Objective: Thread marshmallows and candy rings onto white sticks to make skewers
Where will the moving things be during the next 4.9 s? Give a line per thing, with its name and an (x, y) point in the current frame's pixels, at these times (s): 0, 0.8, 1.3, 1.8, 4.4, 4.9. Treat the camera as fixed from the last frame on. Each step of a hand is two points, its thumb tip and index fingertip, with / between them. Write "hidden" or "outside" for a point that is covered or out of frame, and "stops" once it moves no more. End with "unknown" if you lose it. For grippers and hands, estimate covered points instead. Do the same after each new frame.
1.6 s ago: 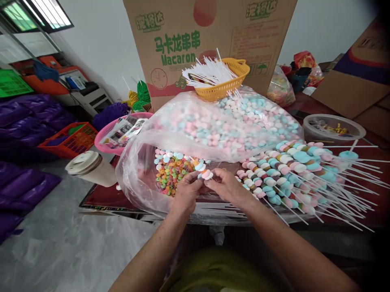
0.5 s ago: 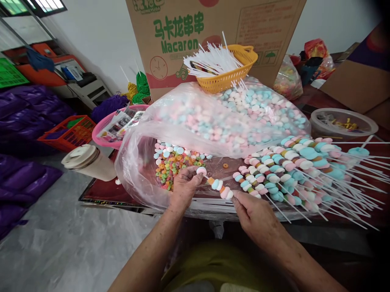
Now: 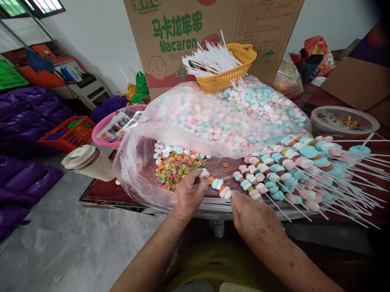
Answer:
white stick with marshmallows and candy rings: (218, 186) (208, 184) (208, 186) (206, 191) hidden hidden
white marshmallow pair: hidden hidden hidden hidden (211, 176) (203, 175)
left hand: (205, 180)/(203, 171) (200, 161)/(201, 165) (206, 165)/(206, 173) (196, 160)/(199, 178) (207, 175)/(206, 171) (207, 176)/(205, 172)
right hand: (239, 203)/(234, 206) (223, 200)/(220, 206) (218, 200)/(212, 201) (216, 202)/(215, 211) (216, 169)/(214, 171) unknown

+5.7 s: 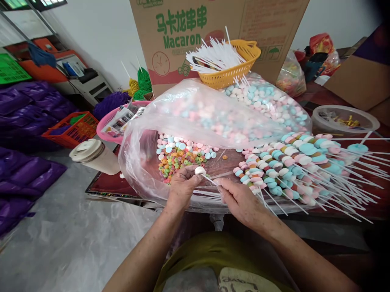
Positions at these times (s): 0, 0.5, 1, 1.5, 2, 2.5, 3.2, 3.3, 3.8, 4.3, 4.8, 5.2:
thin white stick: (214, 183) (230, 162) (224, 174) (224, 174) (224, 174) (224, 174) (224, 174) (224, 174) hidden hidden hidden hidden
white skewer stick: hidden hidden hidden (215, 183) (213, 184) (212, 183) (221, 179) (224, 180) (218, 183) (228, 177) (222, 186) (220, 184)
white marshmallow pair: (200, 171) (210, 180) (199, 171) (201, 173) (204, 176) (208, 179) (226, 184) (229, 186) (223, 188) (234, 183) (228, 191) (226, 188)
left hand: (205, 173)/(199, 169) (210, 184)/(212, 178) (203, 174)/(199, 168) (204, 176)/(201, 170) (203, 183)/(204, 173) (206, 182)/(206, 174) (205, 170)/(208, 172) (207, 169)/(208, 171) (205, 170)/(203, 167) (209, 174)/(210, 174) (207, 177)/(207, 176) (212, 174)/(206, 172)
right hand: (220, 189)/(219, 198) (232, 161)/(227, 155) (255, 180)/(246, 177) (235, 199)/(219, 179) (229, 200)/(220, 183) (224, 197)/(217, 187) (233, 189)/(231, 195) (234, 192)/(232, 198) (232, 196)/(230, 203) (234, 188)/(237, 200) (234, 196)/(234, 204) (233, 196)/(230, 201)

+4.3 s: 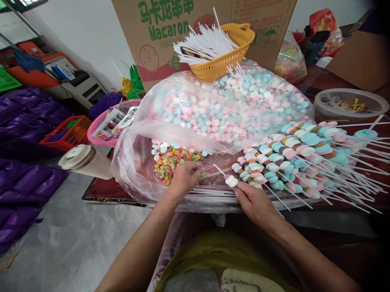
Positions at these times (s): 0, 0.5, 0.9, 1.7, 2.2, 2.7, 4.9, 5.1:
white skewer stick: (225, 175) (220, 185) (218, 183) (208, 146) (203, 149) (206, 160) (206, 182) (219, 178)
white marshmallow pair: (232, 181) (227, 189) (224, 187) (210, 147) (207, 153) (208, 162) (212, 185) (224, 181)
blue marshmallow pair: hidden hidden hidden hidden (201, 163) (193, 164) hidden (214, 174)
left hand: (206, 173)/(206, 173) (204, 176)/(204, 175) (208, 174)/(202, 172) (203, 158)/(208, 155) (205, 164)/(204, 159) (196, 165)/(193, 160) (196, 168)/(203, 172) (198, 164)/(199, 163)
right hand: (232, 187)/(236, 198) (233, 194)/(233, 203) (232, 195)/(229, 200) (212, 156)/(209, 153) (204, 163)/(204, 161) (210, 174)/(211, 178) (217, 191)/(214, 197) (230, 186)/(235, 196)

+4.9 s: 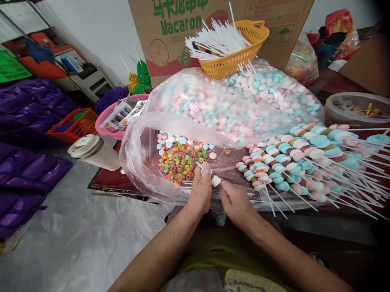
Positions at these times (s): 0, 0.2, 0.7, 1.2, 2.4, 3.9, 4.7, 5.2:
white skewer stick: (211, 177) (224, 174) (217, 179) (223, 179) (227, 179) (238, 168) (241, 150) (208, 149)
white marshmallow pair: (216, 181) (228, 178) (223, 182) (228, 185) (230, 184) (240, 173) (243, 157) (211, 153)
blue marshmallow pair: hidden (219, 170) (211, 175) (219, 174) (224, 172) (236, 162) (239, 143) (205, 145)
left hand: (202, 162)/(208, 167) (203, 159)/(203, 159) (206, 171)/(205, 171) (207, 170)/(210, 171) (192, 164)/(194, 167) (216, 141)/(217, 137) (210, 162)/(206, 156) (198, 170)/(192, 160)
right hand: (221, 187)/(218, 192) (234, 182)/(238, 193) (231, 192)/(231, 198) (232, 191)/(237, 205) (232, 193)/(235, 206) (237, 178)/(240, 189) (239, 169)/(239, 176) (208, 163)/(211, 166)

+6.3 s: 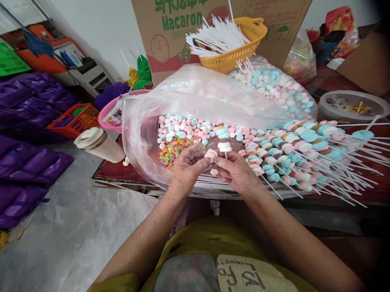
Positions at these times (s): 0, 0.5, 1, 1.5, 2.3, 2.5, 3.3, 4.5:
white skewer stick: (224, 140) (225, 138) (216, 162) (209, 164) (206, 163) (203, 163) (198, 158) hidden
white marshmallow pair: (224, 147) (226, 144) (222, 167) (216, 169) (211, 167) (208, 168) (202, 163) hidden
blue marshmallow pair: (223, 134) (224, 130) (212, 157) (205, 161) (203, 159) (200, 160) (195, 155) hidden
pink marshmallow pair: (210, 155) (215, 153) (196, 147) (193, 150) (195, 152) (193, 150) hidden hidden
left hand: (213, 160)/(206, 149) (219, 159)/(217, 150) (201, 149)/(196, 144) (196, 152)/(194, 145) (196, 155)/(197, 150) (193, 141)/(192, 148) unknown
right hand: (215, 158)/(217, 160) (218, 155)/(220, 158) (222, 171)/(226, 185) (221, 176)/(228, 189) (213, 172)/(219, 182) (210, 173)/(216, 185) (213, 177)/(210, 180) (217, 177)/(212, 176)

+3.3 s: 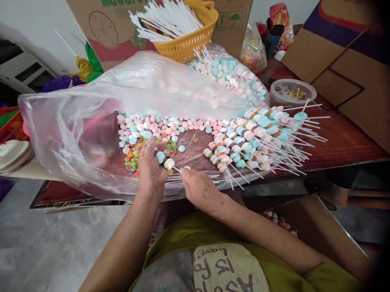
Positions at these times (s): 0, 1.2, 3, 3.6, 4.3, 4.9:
white skewer stick: hidden hidden (179, 151) (177, 151) (190, 152) (174, 161)
blue marshmallow pair: hidden hidden (161, 152) (168, 153) (161, 160) (144, 152)
right hand: (183, 177)/(181, 180) (189, 176)/(184, 175) (162, 148)/(168, 149) (164, 154)/(174, 157) (185, 138)/(183, 138) (168, 160)/(163, 162)

